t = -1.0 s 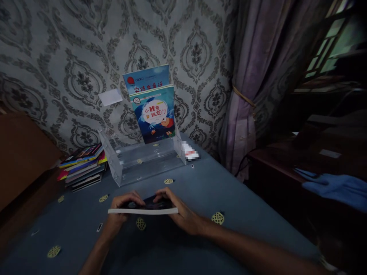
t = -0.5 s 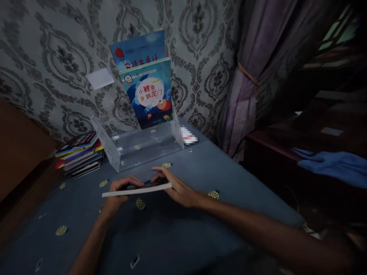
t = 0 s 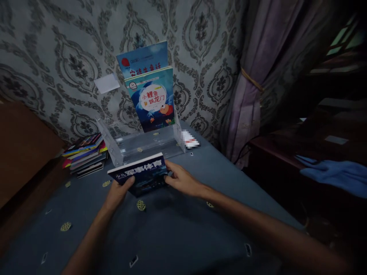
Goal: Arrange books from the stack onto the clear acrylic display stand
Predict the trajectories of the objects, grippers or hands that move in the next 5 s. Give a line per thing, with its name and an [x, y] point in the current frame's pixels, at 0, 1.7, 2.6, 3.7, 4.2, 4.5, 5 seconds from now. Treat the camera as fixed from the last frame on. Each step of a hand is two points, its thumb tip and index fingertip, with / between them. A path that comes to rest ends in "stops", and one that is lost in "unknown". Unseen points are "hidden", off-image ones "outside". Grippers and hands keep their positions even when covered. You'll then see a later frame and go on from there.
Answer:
dark blue book with white title: [144, 176] [163, 118] [160, 123] [160, 121] [161, 123] stops
left hand: [135, 175]/[134, 170] [152, 126]/[148, 116] [149, 124]/[144, 125] [148, 125]/[145, 126] [147, 124]/[148, 128] [148, 126]/[149, 130] [146, 126]/[146, 126]

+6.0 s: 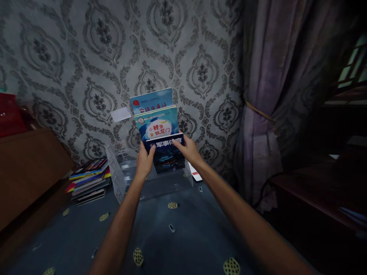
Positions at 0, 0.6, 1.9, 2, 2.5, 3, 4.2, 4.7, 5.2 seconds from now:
pink, purple and black book: [91, 167] [91, 167] [89, 171] [89, 171] [88, 171] [80, 180] [91, 267] [152, 263] [156, 261]
left hand: [153, 145]/[147, 136] [154, 145]/[146, 137] [103, 176]/[96, 173] [102, 178]/[95, 175] [100, 175]/[96, 172] [78, 193]/[86, 183] [97, 247]/[99, 228] [150, 239]/[150, 218] [143, 234]/[147, 216]
right hand: [172, 139]/[171, 132] [171, 140]/[171, 133] [191, 194]/[196, 182] [189, 197]/[193, 185] [186, 204]/[187, 192] [184, 209]/[185, 199] [185, 210]/[185, 205] [162, 230]/[156, 223] [158, 233]/[155, 218]

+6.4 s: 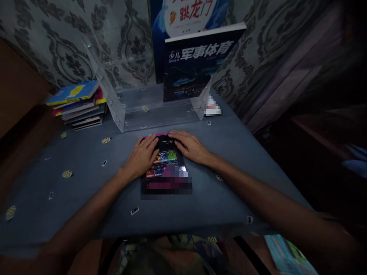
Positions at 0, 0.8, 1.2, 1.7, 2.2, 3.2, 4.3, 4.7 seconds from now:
left hand: [157, 150]/[160, 140] [167, 149]/[174, 143] [171, 153]/[179, 150] [178, 166]/[184, 158] [180, 173]/[186, 166] [180, 176]/[187, 162] [184, 173]/[190, 161] [184, 174]/[189, 167]
right hand: [175, 142]/[165, 136] [180, 138]/[169, 135] [179, 138]/[168, 136] [177, 140]/[168, 137] [177, 141]/[168, 137] [177, 140]/[168, 138] [180, 144]/[170, 143] [186, 158]/[175, 154]

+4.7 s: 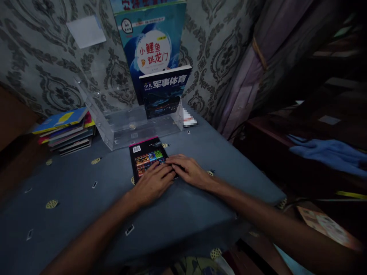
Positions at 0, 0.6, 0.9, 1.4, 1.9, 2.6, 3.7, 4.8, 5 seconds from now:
left hand: [173, 180]/[177, 174] [167, 185]/[175, 179] [152, 192]/[164, 183] [139, 191]/[148, 184] [132, 156]/[136, 150] [126, 156]/[134, 149] [132, 156]/[136, 149] [136, 152]/[138, 150] [144, 149]/[148, 145]
right hand: [173, 165]/[162, 163] [178, 178]/[169, 176] [178, 180]/[170, 179] [175, 183]/[169, 183] [173, 183]/[168, 183] [132, 171]/[126, 168] [138, 194]/[129, 191] [151, 159]/[150, 150] [151, 159]/[149, 150]

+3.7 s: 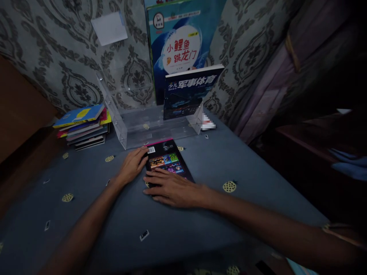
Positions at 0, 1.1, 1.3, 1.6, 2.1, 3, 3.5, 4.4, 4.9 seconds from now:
left hand: [146, 157]/[150, 150] [151, 153]/[152, 151] [158, 151]/[162, 147] [166, 147]/[177, 143] [170, 145]/[178, 143] [175, 159]/[180, 153] [185, 176]/[185, 165] [192, 186]/[189, 173] [192, 186]/[191, 173]
right hand: [154, 199]/[144, 194] [167, 163]/[165, 153] [167, 163]/[164, 152] [167, 163]/[164, 153] [168, 167]/[167, 155] [181, 168]/[173, 161] [190, 158]/[180, 153] [190, 160]/[179, 157] [189, 160]/[179, 158]

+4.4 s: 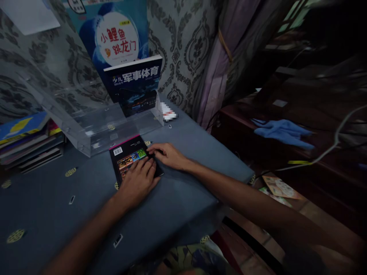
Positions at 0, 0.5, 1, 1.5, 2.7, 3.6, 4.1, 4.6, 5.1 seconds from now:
pink, purple and black book: [134, 162] [134, 162] [134, 162] [134, 162] [131, 166] [155, 230] [155, 251] [122, 172] [129, 171]
left hand: [160, 175]/[157, 164] [159, 175]/[158, 164] [160, 175]/[157, 166] [122, 155]/[124, 149] [115, 156]/[118, 150] [128, 203]/[134, 187] [126, 214]/[133, 197] [112, 190]/[121, 175] [116, 179]/[113, 166]
right hand: [155, 152]/[145, 152] [155, 152]/[145, 153] [152, 155]/[144, 157] [133, 154]/[126, 152] [138, 176]/[132, 161] [193, 250]/[158, 227] [186, 257]/[165, 254] [148, 161]/[144, 163] [143, 156]/[141, 147]

